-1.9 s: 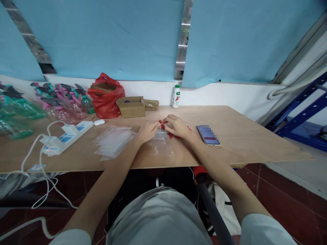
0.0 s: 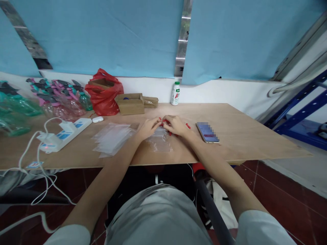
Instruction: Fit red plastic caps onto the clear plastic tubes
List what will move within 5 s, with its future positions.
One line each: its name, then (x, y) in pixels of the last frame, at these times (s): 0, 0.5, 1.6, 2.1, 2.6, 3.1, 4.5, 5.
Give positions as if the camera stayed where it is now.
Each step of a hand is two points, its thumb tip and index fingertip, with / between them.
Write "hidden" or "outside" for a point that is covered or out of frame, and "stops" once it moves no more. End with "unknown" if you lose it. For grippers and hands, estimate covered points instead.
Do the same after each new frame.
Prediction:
clear plastic tube: (159, 122) (160, 122) (163, 117) (164, 115) (157, 119) hidden hidden hidden
red plastic cap: (163, 120) hidden (167, 116) (167, 113) (160, 118) stops
left hand: (161, 123)/(161, 125) (161, 124)/(163, 126) (162, 119)/(163, 122) (163, 117)/(164, 120) (157, 120)/(158, 122) (163, 128)/(162, 130) (155, 125)/(155, 126) (155, 125)/(155, 126)
right hand: (164, 124)/(163, 123) (164, 125)/(163, 127) (168, 114)/(167, 118) (169, 111)/(168, 116) (182, 111)/(181, 108) (182, 117)/(184, 118) (171, 119)/(172, 122) (169, 121)/(170, 123)

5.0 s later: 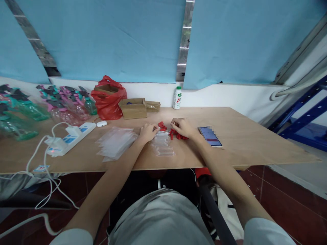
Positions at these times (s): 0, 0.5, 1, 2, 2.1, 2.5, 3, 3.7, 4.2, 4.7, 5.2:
clear plastic tube: hidden (158, 129) (159, 129) (162, 127) (162, 127) (163, 128) (163, 126) (163, 128) (164, 127) (165, 124) (160, 123)
left hand: (157, 129)/(158, 130) (158, 129)/(159, 130) (159, 131)/(159, 131) (163, 127)/(164, 129) (164, 127)/(164, 130) (164, 129)/(165, 130) (163, 126)/(164, 129) (164, 128)/(164, 130) (164, 128)/(165, 129) (165, 126)/(168, 127) (160, 124)/(159, 124)
right hand: (172, 124)/(172, 127) (168, 126)/(169, 128) (167, 128)/(168, 130) (165, 128)/(166, 127) (165, 129)/(166, 128) (166, 130)/(166, 131) (166, 127)/(166, 127) (168, 129)/(166, 130) (168, 129)/(166, 130) (170, 121)/(173, 129) (191, 106)/(188, 112)

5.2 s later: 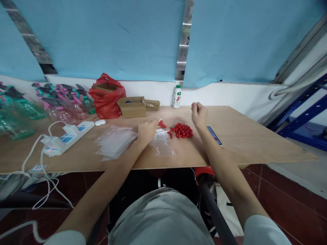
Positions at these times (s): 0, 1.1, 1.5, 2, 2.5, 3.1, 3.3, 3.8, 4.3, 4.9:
clear plastic tube: hidden hidden hidden hidden hidden hidden hidden (159, 129) (160, 127) (161, 122)
left hand: (159, 123)/(158, 123) (159, 124)/(160, 128) (154, 125)/(156, 126) (155, 128)/(156, 127) (156, 127)/(156, 128) (156, 128)/(155, 130) (157, 128)/(157, 130) (158, 129)/(159, 131) (159, 128)/(159, 128) (161, 123)/(163, 124)
right hand: (190, 105)/(187, 111) (182, 124)/(184, 125) (179, 119)/(180, 122) (173, 122)/(173, 125) (171, 128)/(172, 128) (173, 125)/(172, 124) (173, 126)/(173, 127) (171, 126)/(168, 125) (169, 125)/(166, 126) (167, 123)/(165, 121)

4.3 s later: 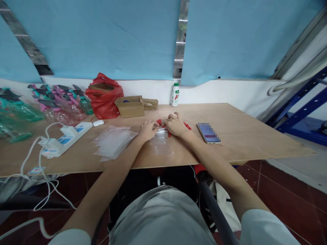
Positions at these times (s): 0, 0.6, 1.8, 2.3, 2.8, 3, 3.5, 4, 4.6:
right hand: (167, 124)/(165, 125) (165, 122)/(164, 120) (163, 125)/(162, 126) (164, 126)/(163, 126) (164, 125)/(162, 125) (167, 124)/(165, 126) (169, 122)/(168, 125) (175, 114)/(173, 116) (180, 116)/(181, 119)

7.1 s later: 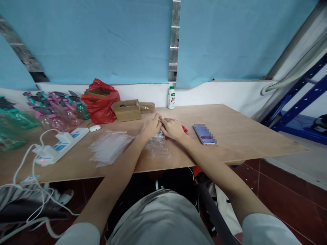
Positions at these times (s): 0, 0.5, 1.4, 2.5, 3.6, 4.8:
left hand: (160, 121)/(161, 119) (157, 119)/(159, 119) (162, 123)/(163, 127) (163, 118)/(164, 123) (159, 130)/(157, 130) (152, 123)/(152, 124)
right hand: (161, 126)/(161, 122) (162, 124)/(161, 123) (164, 124)/(163, 125) (167, 115)/(168, 117) (166, 133)/(166, 132) (165, 125)/(163, 123)

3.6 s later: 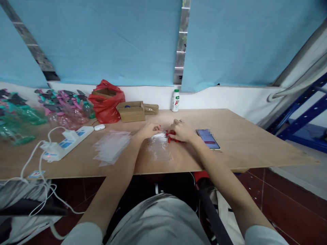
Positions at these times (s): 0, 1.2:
left hand: (162, 132)/(160, 132) (155, 125)/(155, 126)
right hand: (169, 136)/(169, 134) (168, 128)/(166, 126)

